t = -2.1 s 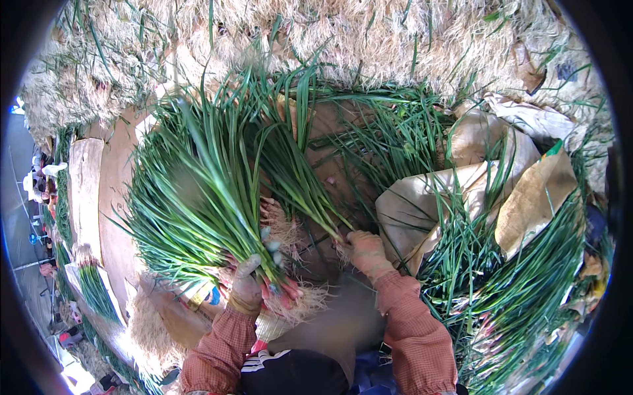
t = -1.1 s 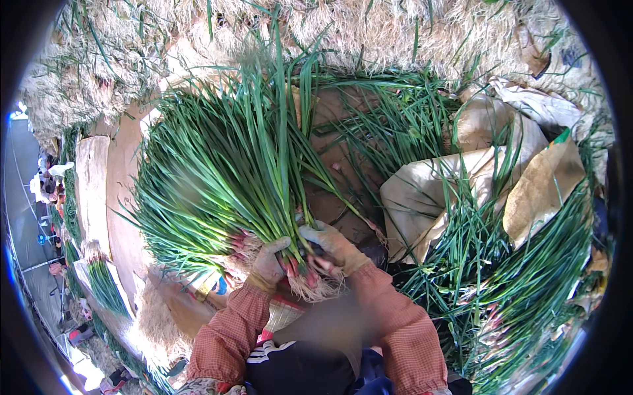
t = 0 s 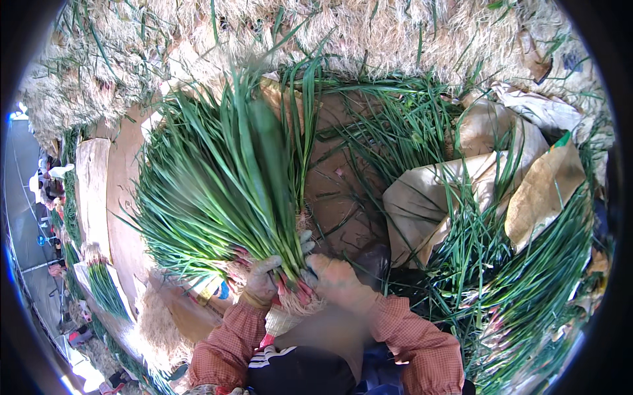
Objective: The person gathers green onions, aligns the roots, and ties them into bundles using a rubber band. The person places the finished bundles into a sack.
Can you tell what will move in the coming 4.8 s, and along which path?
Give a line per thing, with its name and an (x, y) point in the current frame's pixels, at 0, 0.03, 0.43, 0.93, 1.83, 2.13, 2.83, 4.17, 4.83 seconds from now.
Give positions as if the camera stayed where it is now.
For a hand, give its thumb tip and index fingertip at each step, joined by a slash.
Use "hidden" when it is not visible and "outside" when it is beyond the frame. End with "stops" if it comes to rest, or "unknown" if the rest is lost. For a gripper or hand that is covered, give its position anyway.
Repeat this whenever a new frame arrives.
thick bunch of green onions: (259, 207) (260, 208) (244, 208) (270, 202) (276, 197) (278, 195) (277, 187) (63, 270) (208, 210)
left hand: (277, 262)/(291, 233) (277, 262)/(292, 234) (253, 267)/(275, 244) (280, 251)/(306, 232) (282, 248)/(312, 234) (285, 248)/(312, 233) (293, 247)/(314, 239) (124, 367)/(136, 340) (232, 262)/(238, 253)
right hand: (314, 267)/(316, 257) (311, 271)/(313, 262) (301, 198)/(308, 189) (323, 202)/(320, 198) (342, 209)/(348, 208) (355, 211)/(357, 210) (314, 223)/(324, 220) outside/(184, 329) (275, 244)/(284, 213)

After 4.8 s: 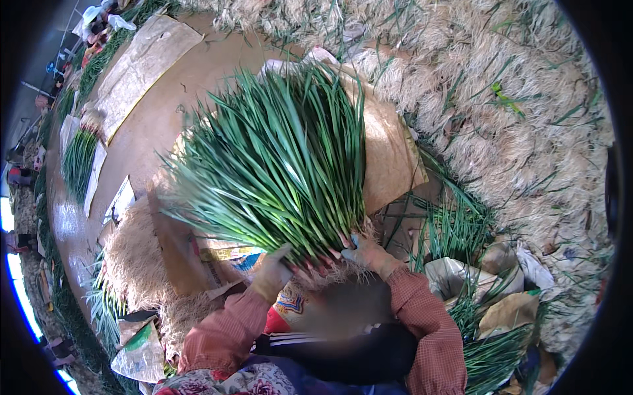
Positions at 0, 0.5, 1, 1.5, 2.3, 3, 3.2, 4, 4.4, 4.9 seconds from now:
large pile of green onions: (267, 173) (267, 173) (283, 173) (286, 176) (286, 176) (283, 168) (288, 163) (307, 239) (317, 239) (331, 228)
olive-gold printed sack with tan lining: (386, 153) (386, 153) (386, 153) (386, 153) (386, 153) (388, 155) (350, 124) (277, 151) (316, 139) (293, 159)
left hand: (285, 246)/(295, 241) (284, 247)/(286, 245) (265, 224)/(253, 215) (246, 250)/(226, 237) (200, 256)/(199, 250) (209, 216)/(212, 208) (246, 189)/(252, 188) (292, 182)/(289, 180) (301, 165)/(295, 150) (306, 161)/(306, 151)
right hand: (341, 254)/(352, 232) (352, 252)/(360, 236) (326, 230)/(335, 224) (359, 225)/(360, 216) (409, 203)/(408, 203) (416, 179)/(417, 171) (354, 200)/(356, 194) (395, 278)/(399, 267) (395, 253)/(405, 232) (382, 277)/(383, 264)

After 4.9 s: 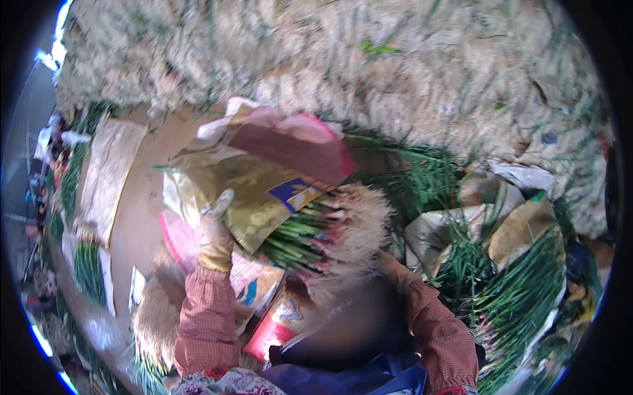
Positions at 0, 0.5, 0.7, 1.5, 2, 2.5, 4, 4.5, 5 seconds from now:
large pile of green onions: (302, 235) (247, 239) (295, 225) (155, 394) (175, 392) (168, 394) outside hidden hidden
olive-gold printed sack with tan lining: (237, 193) (146, 221) (142, 225) outside outside outside outside hidden hidden
left hand: (229, 190)/(231, 182) (148, 211)/(151, 203) (150, 250)/(144, 234) outside outside outside (84, 334)/(62, 329) (498, 296)/(511, 284) (478, 279)/(481, 274)
right hand: (369, 259)/(366, 247) (307, 253)/(301, 240) (335, 235)/(328, 220) (189, 362)/(184, 351) (324, 199)/(321, 179) (416, 156)/(411, 155) (451, 208)/(448, 182) (503, 383)/(504, 377) (478, 318)/(479, 319)

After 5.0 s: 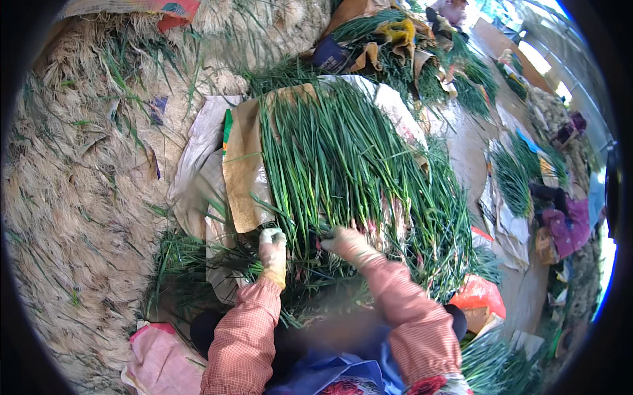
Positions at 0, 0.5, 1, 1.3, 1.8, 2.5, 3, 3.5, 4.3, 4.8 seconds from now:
small bunch of green onions: hidden hidden hidden hidden (377, 267) (349, 279) (343, 276) (294, 283) (308, 258) (296, 258)
left hand: (284, 231)/(280, 227) (334, 225)/(334, 213) (337, 248)/(340, 239) (300, 257)/(294, 241) (314, 247)/(312, 229) (345, 308)/(353, 300) (336, 312)/(333, 294) (289, 323)/(300, 307) (322, 296)/(320, 287) (308, 283)/(312, 266)
right hand: (325, 241)/(333, 232) (372, 206)/(371, 199) (375, 246)/(378, 238) (387, 241)/(380, 243) (384, 281)/(388, 279) (349, 290)/(341, 291) (342, 299)/(340, 299) (349, 304)/(338, 296) (328, 269)/(321, 272) (323, 258)/(330, 253)

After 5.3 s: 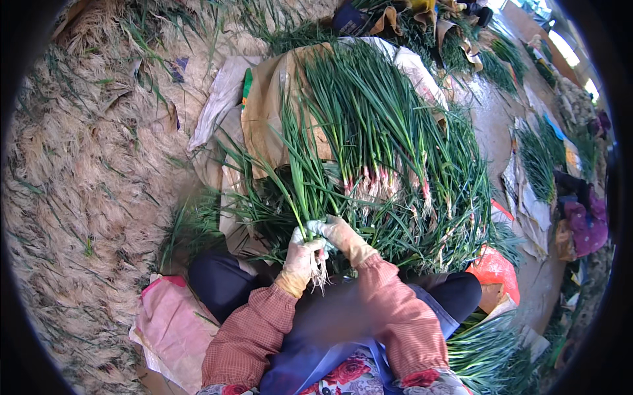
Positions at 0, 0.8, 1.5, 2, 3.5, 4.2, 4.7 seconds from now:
small bunch of green onions: (301, 202) (283, 204) (303, 203) (303, 168) (340, 188) (318, 196) (324, 187)
left hand: (319, 238)/(313, 226) (303, 234)/(301, 225) (321, 237)/(322, 233) (324, 195)/(322, 181) (355, 223)/(360, 223) (338, 235)/(341, 227) (349, 234)/(349, 229)
right hand: (316, 215)/(315, 221) (363, 193)/(358, 197) (328, 214)/(323, 223) (372, 250)/(371, 241) (389, 187)/(375, 191) (357, 198)/(344, 202) (386, 181)/(372, 181)

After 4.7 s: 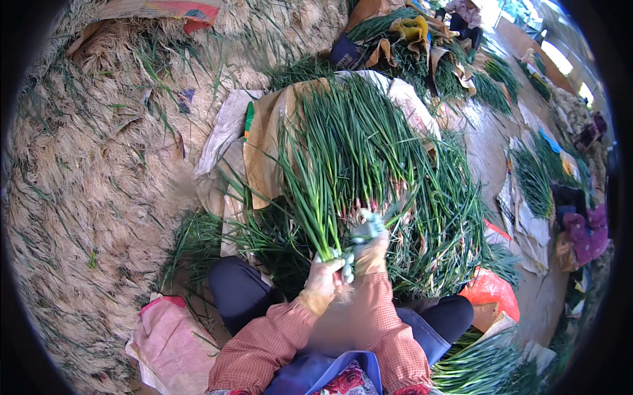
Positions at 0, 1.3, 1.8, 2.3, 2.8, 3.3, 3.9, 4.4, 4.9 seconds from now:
small bunch of green onions: (318, 217) (317, 199) (324, 179) (327, 213) (320, 217) (308, 205) (320, 209) (310, 223) (307, 210)
left hand: (342, 261)/(342, 256) (339, 237)/(341, 226) (349, 207)/(348, 202) (350, 258)/(351, 250) (341, 250)/(345, 242) (315, 253)/(325, 234) (339, 250)/(339, 245) (336, 262)/(337, 257) (322, 241)/(324, 256)
right hand: (377, 211)/(364, 212) (366, 215)/(373, 212) (351, 221)/(359, 217) (346, 232)/(357, 226) (389, 225)/(376, 231) (356, 292)/(358, 274) (356, 244)/(349, 248) (377, 226)/(368, 225) (410, 218)/(401, 213)

